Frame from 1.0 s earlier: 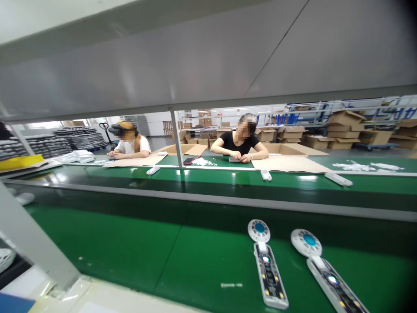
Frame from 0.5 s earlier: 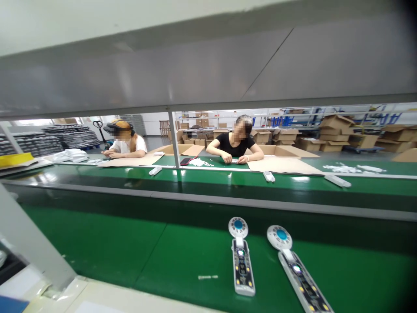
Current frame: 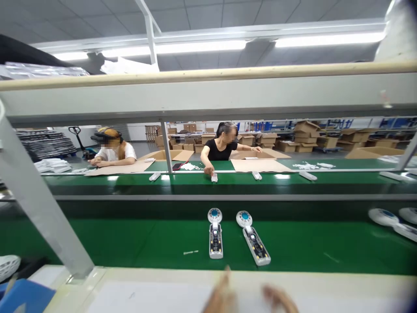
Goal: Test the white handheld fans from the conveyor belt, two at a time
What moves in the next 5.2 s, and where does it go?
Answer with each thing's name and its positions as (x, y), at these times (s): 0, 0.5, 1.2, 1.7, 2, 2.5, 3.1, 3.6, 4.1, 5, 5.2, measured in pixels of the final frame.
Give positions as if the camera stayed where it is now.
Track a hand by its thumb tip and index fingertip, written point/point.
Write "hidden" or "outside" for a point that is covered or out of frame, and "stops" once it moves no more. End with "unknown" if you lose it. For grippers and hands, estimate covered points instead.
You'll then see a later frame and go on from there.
white handheld fan: (216, 233) (212, 233) (213, 256) (213, 257) (213, 256) (214, 257) (214, 257) (215, 257) (215, 257) (204, 270) (200, 237)
white handheld fan: (253, 237) (232, 234) (241, 253) (241, 252) (241, 252) (240, 253) (239, 254) (239, 255) (238, 255) (241, 266) (227, 238)

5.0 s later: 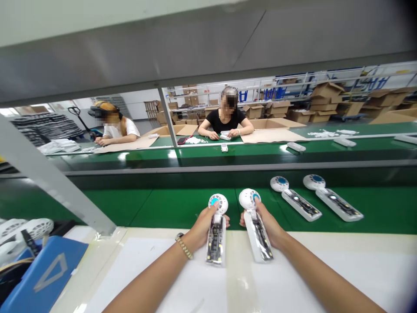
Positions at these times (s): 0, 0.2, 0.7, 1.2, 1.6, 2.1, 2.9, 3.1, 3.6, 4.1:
white handheld fan: (216, 230) (210, 202) stops
white handheld fan: (256, 225) (238, 201) (228, 200) (99, 195) stops
white handheld fan: (295, 198) (295, 198) (295, 198) (288, 198) (268, 193) (243, 224) (231, 219) (231, 219) (233, 218) (234, 219)
white handheld fan: (332, 197) (332, 197) (310, 196) (319, 201) (332, 208) (269, 220) (251, 217) stops
left hand: (219, 203)/(222, 209) (213, 202)/(201, 192) (224, 222)/(231, 212) (273, 204)/(264, 196) (263, 193)/(256, 190) (237, 225)/(232, 213) (236, 225)/(232, 210) (236, 225)/(232, 212) (240, 230)/(232, 211) (240, 231)/(233, 211)
right hand: (253, 200)/(245, 213) (244, 201)/(244, 190) (320, 196)/(319, 199) unknown

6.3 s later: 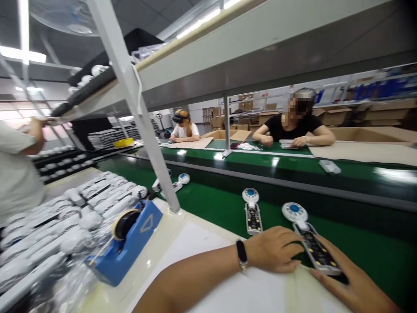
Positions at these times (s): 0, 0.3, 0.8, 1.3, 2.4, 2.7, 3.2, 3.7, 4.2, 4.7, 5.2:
white handheld fan: (311, 241) (305, 230) (292, 220) (266, 199) (236, 191) stops
white handheld fan: hidden hidden hidden hidden outside outside (337, 206) (337, 206) (354, 200) (357, 201) (359, 203)
white handheld fan: hidden hidden hidden hidden hidden outside (345, 229) (344, 228) (351, 226) stops
left hand: (301, 264)/(304, 251) (299, 264)/(300, 259) (304, 268)/(311, 250) (273, 231)/(283, 231) (399, 265)/(361, 225) (355, 247)/(334, 229) (297, 242)/(291, 226) (300, 244)/(293, 226) (305, 242)/(293, 224) stops
right hand: (312, 266)/(311, 236) (315, 263)/(318, 244) (322, 266)/(309, 252) outside outside outside (322, 244)/(319, 232) (322, 245)/(319, 230) (325, 245)/(320, 230) (324, 246)/(320, 230) (322, 247)/(321, 230)

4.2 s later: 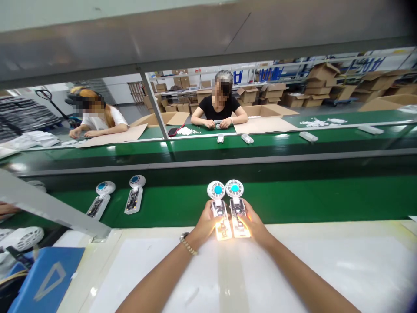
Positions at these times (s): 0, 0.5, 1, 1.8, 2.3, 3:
white handheld fan: (238, 208) (238, 208) (238, 208) (237, 208) (237, 208) (241, 216)
left hand: (226, 216)/(220, 203) (227, 217)/(221, 203) (227, 218)/(221, 204) (227, 221)/(222, 203) (227, 221)/(222, 203) (217, 206)/(221, 204)

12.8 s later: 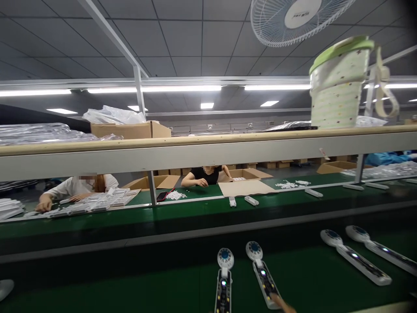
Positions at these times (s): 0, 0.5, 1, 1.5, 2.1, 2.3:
white handheld fan: (224, 280) (220, 289) (214, 298) (208, 310) stops
white handheld fan: hidden (235, 272) (232, 287) (228, 305) stops

